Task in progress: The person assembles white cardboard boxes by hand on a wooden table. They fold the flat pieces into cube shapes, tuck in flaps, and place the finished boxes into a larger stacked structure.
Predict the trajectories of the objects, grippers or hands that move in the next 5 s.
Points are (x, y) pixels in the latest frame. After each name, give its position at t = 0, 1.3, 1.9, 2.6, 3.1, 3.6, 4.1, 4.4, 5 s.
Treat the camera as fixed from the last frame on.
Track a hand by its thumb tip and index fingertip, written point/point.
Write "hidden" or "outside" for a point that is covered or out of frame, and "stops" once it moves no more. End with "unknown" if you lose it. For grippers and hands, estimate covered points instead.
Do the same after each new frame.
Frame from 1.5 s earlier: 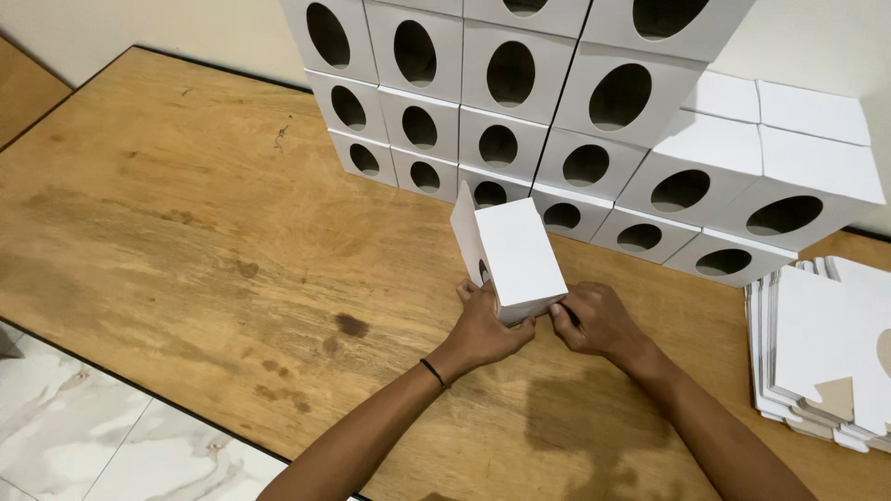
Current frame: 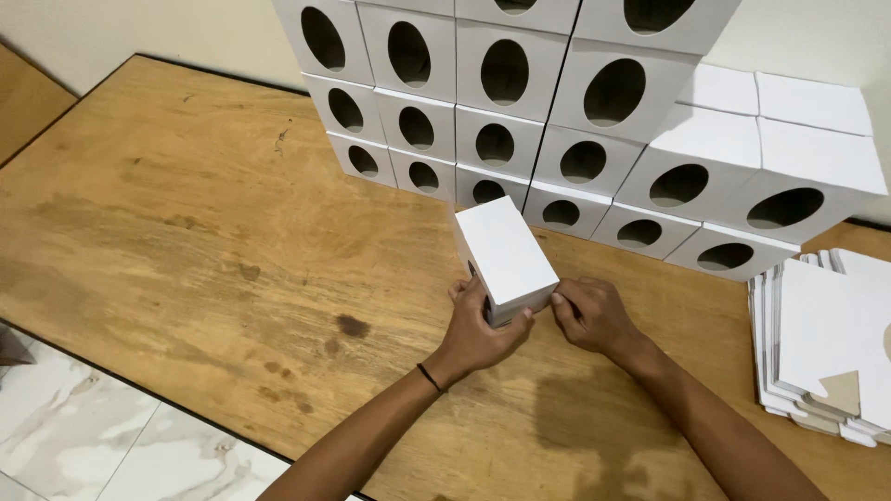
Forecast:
white cardboard box with oval window: (505, 260) (550, 282) (532, 285) stops
left hand: (528, 316)/(514, 287) (535, 348)/(492, 266) (530, 345)/(491, 244) stops
right hand: (550, 297)/(558, 308) (566, 344)/(571, 239) (565, 331)/(566, 278) (540, 293)/(552, 283) (528, 323)/(549, 327) (518, 331)/(525, 333) (528, 329)/(537, 333) (540, 326)/(541, 322) (541, 325)/(551, 325)

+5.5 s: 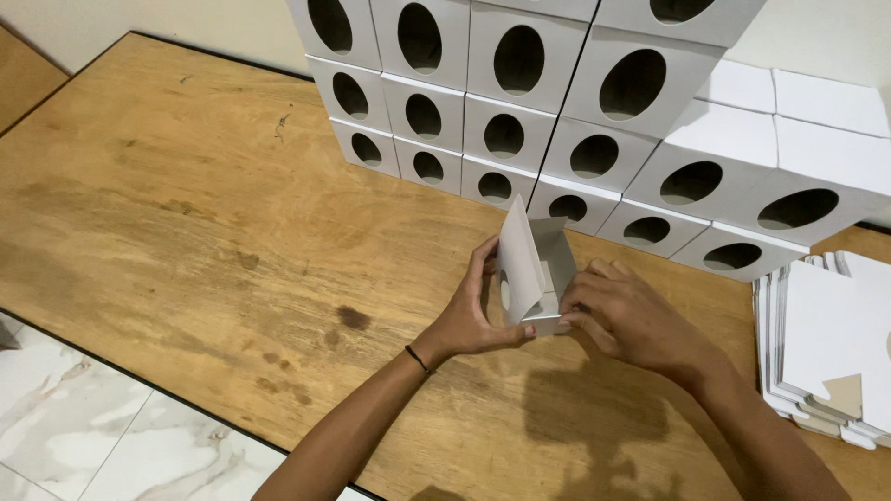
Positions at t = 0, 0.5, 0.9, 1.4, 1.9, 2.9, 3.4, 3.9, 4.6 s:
white cardboard box with oval window: (536, 276) (537, 277) (535, 280) (571, 334) (574, 347) (576, 355) (575, 361) (575, 358) (568, 342)
left hand: (532, 339)/(501, 235) (530, 342)/(502, 235) (523, 349)/(509, 237) (540, 386)/(558, 274) (544, 400)/(568, 284) (541, 402)/(571, 292) (539, 400)/(576, 300) (536, 396)/(572, 297) (530, 379)/(560, 282)
right hand: (563, 320)/(570, 317) (567, 321)/(573, 320) (559, 336)/(561, 329) (579, 285)/(581, 275) (570, 289)/(574, 281) (585, 310)/(599, 311) (580, 307)/(603, 319) (590, 312)/(614, 324) (598, 311)/(620, 320)

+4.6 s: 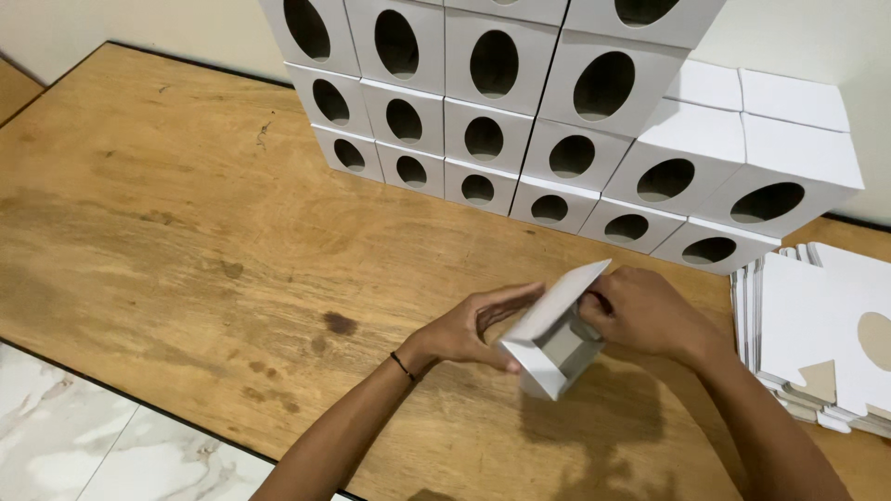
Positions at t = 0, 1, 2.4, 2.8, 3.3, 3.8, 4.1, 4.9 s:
white cardboard box with oval window: (553, 341) (545, 288) (538, 287) (538, 284) (532, 307) (530, 319) (532, 324) (515, 278)
left hand: (516, 379)/(543, 281) (536, 350)/(520, 272) (509, 324)/(495, 241) (485, 315)/(500, 266) (491, 279)/(499, 256) (504, 282)/(505, 287) (484, 271)/(517, 290) (511, 319)/(516, 279)
right hand: (581, 309)/(604, 318) (595, 301)/(622, 324) (565, 330)/(556, 245) (573, 367)/(550, 271) (551, 276)/(546, 266) (529, 290)/(522, 287) (534, 291)/(526, 293) (529, 300)/(528, 291)

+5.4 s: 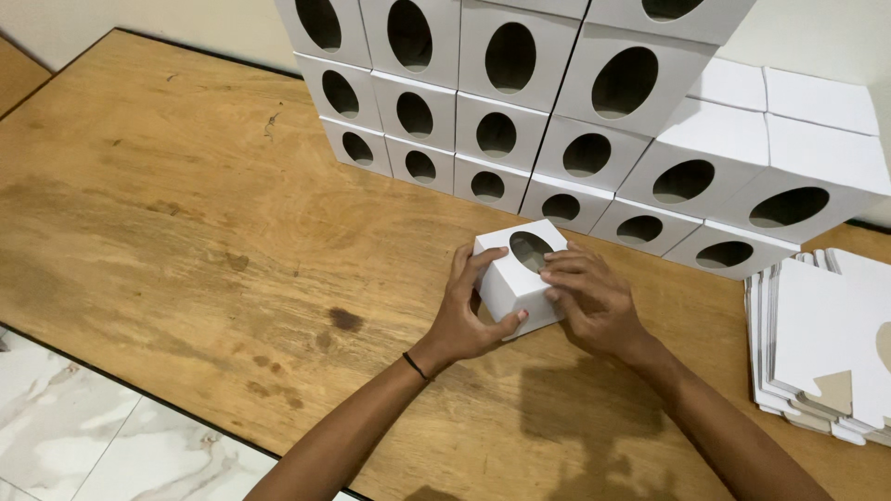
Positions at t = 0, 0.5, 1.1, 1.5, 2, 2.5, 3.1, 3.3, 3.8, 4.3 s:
white cardboard box with oval window: (525, 276) (534, 270) (541, 270) (542, 269) (542, 270) (534, 266) (528, 267) (531, 270) (530, 271) (522, 276)
left hand: (523, 319)/(505, 249) (536, 328)/(512, 265) (542, 335)/(519, 271) (540, 333)/(517, 268) (546, 334)/(519, 267) (529, 325)/(503, 261) (520, 327)/(499, 258) (518, 323)/(498, 258) (516, 320)/(494, 253) (480, 259)/(489, 231)
right hand: (545, 290)/(542, 277) (527, 319)/(526, 307) (532, 322)/(532, 313) (526, 326)/(533, 317) (539, 312)/(548, 304) (550, 298)/(555, 293) (556, 293)/(563, 283) (560, 289)/(566, 282) (579, 283)/(579, 278) (581, 287)/(575, 215)

